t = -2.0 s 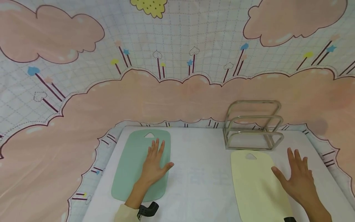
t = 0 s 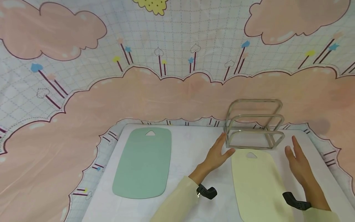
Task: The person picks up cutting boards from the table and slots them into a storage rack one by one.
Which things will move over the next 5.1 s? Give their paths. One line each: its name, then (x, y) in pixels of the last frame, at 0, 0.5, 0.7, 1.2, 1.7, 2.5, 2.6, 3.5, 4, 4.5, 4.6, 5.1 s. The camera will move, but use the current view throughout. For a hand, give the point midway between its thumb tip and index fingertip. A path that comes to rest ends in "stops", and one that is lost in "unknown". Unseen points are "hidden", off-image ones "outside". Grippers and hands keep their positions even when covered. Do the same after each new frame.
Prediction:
metal wire storage rack: (254, 124) (254, 124) (254, 124) (253, 124) (251, 124) (246, 124) (245, 124) (239, 124) (236, 124) (234, 125) (233, 125) (229, 125)
left hand: (226, 141) (233, 139) (234, 138) (233, 139) (232, 138) (228, 138) (228, 138) (222, 140) (220, 141) (218, 142) (217, 142) (214, 143)
right hand: (287, 142) (283, 137) (282, 135) (278, 136) (275, 135) (270, 134) (270, 134) (264, 132) (261, 132) unknown

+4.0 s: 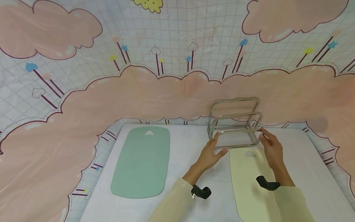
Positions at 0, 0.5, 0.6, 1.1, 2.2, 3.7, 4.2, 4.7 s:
metal wire storage rack: (235, 123) (232, 124) (231, 124) (228, 124) (219, 125) (210, 128) (207, 129) (204, 130)
left hand: (218, 140) (216, 141) (215, 141) (212, 143) (205, 145) (197, 149) (193, 151) (190, 152)

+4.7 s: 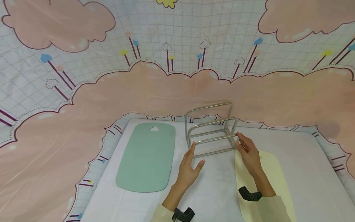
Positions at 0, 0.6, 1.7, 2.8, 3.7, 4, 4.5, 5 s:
metal wire storage rack: (211, 129) (207, 130) (203, 133) (206, 134) stops
left hand: (196, 151) (193, 153) (185, 155) (182, 150) (182, 150) stops
right hand: (233, 138) (230, 139) (224, 145) (221, 152) stops

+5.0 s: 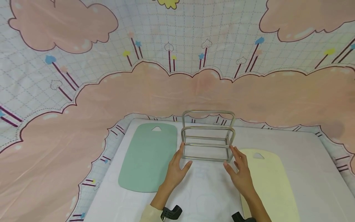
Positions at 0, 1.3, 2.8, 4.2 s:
green cutting board: (149, 157) (149, 157) (152, 156) (147, 148)
left hand: (183, 152) (130, 148) (126, 145) (114, 140)
right hand: (223, 154) (171, 167) (170, 160) (170, 150)

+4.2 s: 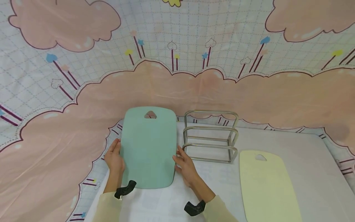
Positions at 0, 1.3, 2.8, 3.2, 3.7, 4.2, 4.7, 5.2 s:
green cutting board: (149, 148) (148, 138) (141, 131) (144, 126) (147, 119) (153, 117) (158, 116) (164, 115)
left hand: (115, 139) (114, 133) (110, 131) (112, 126) (118, 120) (124, 118) (131, 118) (135, 118)
right hand: (172, 150) (172, 142) (170, 130) (174, 122) (177, 116) (183, 114) (188, 113) (193, 113)

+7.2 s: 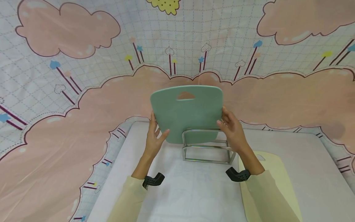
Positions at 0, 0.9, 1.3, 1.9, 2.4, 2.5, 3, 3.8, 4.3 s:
green cutting board: (188, 115) (198, 115) (203, 115) (208, 116) (212, 117) stops
left hand: (157, 120) (167, 121) (170, 120) (174, 120) (179, 120) (179, 119) (179, 118) (180, 115) (179, 114)
right hand: (216, 114) (227, 114) (231, 115) (234, 114) (239, 116) (239, 116) (239, 116) (239, 114) (237, 113)

